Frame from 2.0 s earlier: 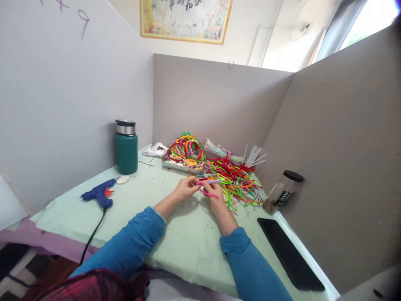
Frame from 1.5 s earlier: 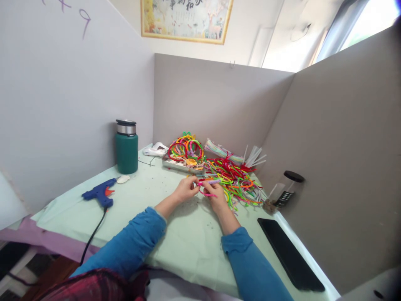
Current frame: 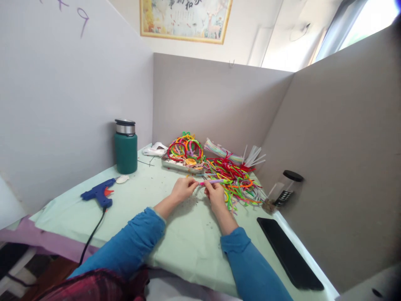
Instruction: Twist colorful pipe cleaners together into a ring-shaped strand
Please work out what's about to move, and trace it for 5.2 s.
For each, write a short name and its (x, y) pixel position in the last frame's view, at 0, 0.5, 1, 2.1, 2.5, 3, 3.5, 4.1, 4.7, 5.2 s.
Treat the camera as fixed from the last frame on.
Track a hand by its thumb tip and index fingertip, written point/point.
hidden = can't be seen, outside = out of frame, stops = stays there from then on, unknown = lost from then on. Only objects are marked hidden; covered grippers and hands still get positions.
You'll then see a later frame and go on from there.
left hand: (199, 183)/(196, 189) (201, 183)/(199, 184) (200, 184)/(200, 185) (200, 182)/(200, 181) (201, 180)/(201, 188) (203, 187)/(201, 188) (199, 186)/(201, 187) (197, 185)/(201, 185) (195, 183)/(196, 183) (197, 181)/(199, 181)

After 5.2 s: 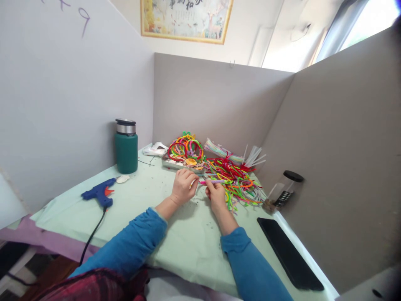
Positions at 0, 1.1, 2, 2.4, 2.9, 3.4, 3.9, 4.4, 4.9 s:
multicolored pipe cleaner ring: (210, 181) (210, 182) (210, 182) (210, 182) (205, 176) (207, 180) (212, 185) (206, 179) (203, 175)
left hand: (198, 181)/(199, 181) (199, 185)/(199, 185) (202, 184)/(199, 190) (200, 185)/(199, 191) (197, 179)/(194, 184) (201, 181)/(197, 186) (203, 187)/(201, 191) (200, 181)/(199, 183) (197, 183)/(200, 184)
right hand: (207, 179)/(207, 184) (204, 181)/(205, 185) (203, 181)/(204, 185) (202, 182)/(202, 186) (198, 185)/(198, 187) (203, 184)/(202, 186) (203, 183)/(203, 185) (201, 184)/(201, 185) (203, 181)/(204, 178)

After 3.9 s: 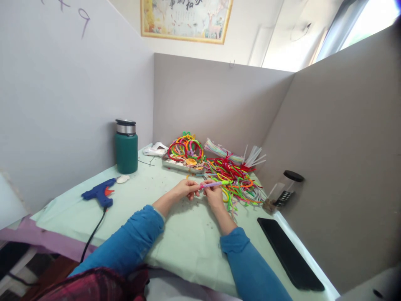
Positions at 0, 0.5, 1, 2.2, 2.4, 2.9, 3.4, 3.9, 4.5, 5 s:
multicolored pipe cleaner ring: (212, 185) (206, 179) (203, 175) (204, 178) (204, 176) (206, 178) (204, 182) stops
left hand: (203, 187)/(201, 191) (200, 181)/(199, 183) (197, 183)/(200, 184) (195, 180)/(195, 188) (196, 177)/(196, 186) (198, 179)/(196, 187) (190, 190)/(188, 192) (113, 196)/(99, 196) (107, 197)/(107, 194) (106, 195)/(103, 193)

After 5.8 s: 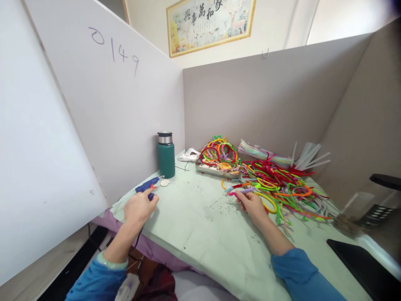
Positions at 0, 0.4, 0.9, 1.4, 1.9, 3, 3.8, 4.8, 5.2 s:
multicolored pipe cleaner ring: (242, 189) (240, 190) (241, 196) (241, 196) (239, 197) (237, 197) (238, 197) (244, 197) (241, 195)
blue hot glue gun: (147, 186) (156, 184) (182, 194) (173, 185) (151, 181) (155, 195) (157, 193) (158, 196) (158, 196)
left hand: (155, 195)/(153, 190) (155, 196)/(156, 190) (176, 208)/(180, 200) (163, 194)/(165, 189) (140, 184)/(140, 190) (145, 204)/(146, 200) (147, 201)/(150, 195) (236, 206)/(238, 206) (229, 199)/(231, 201)
right hand: (236, 191)/(237, 201) (232, 192)/(235, 207) (205, 185)/(204, 185) (264, 183)/(259, 181) (258, 190)/(255, 190) (247, 198)/(244, 198) (249, 198)/(246, 199) (260, 196)/(254, 195) (256, 201)/(250, 201)

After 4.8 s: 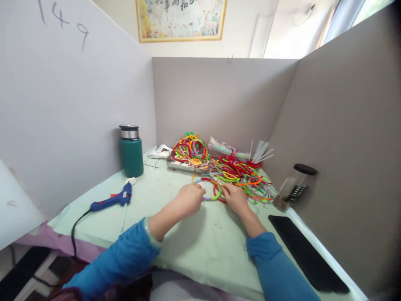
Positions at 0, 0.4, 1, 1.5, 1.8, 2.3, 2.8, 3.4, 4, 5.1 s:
multicolored pipe cleaner ring: (209, 190) (207, 189) (206, 175) (203, 174) (208, 176) (213, 181) (212, 179) (211, 179) (211, 178) (207, 177)
left hand: (201, 199)/(203, 199) (196, 194)/(198, 195) (207, 182)/(204, 184) (203, 181)/(204, 181) (206, 184)/(208, 183) (210, 187)/(212, 187) (210, 184)/(203, 181) (205, 180)/(207, 184) (207, 183)/(206, 186) (203, 190)/(206, 187)
right hand: (223, 188)/(218, 187) (219, 193)/(215, 193) (206, 182)/(204, 187) (207, 182)/(208, 187) (209, 181)/(210, 187) (211, 182)/(209, 182) (211, 181)/(210, 186) (211, 181)/(211, 185) (211, 181)/(211, 187) (208, 183)/(210, 188)

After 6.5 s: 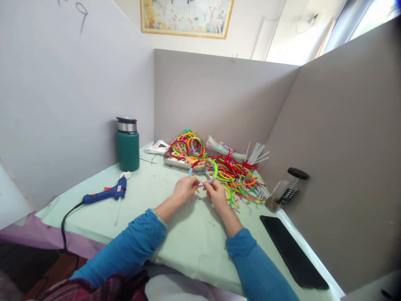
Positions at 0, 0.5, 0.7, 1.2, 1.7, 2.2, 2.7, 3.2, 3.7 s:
multicolored pipe cleaner ring: (204, 172) (205, 174) (205, 174) (207, 176) (208, 175) (208, 177) stops
left hand: (197, 186)/(199, 185) (202, 189)/(200, 189) (203, 187)/(201, 187) stops

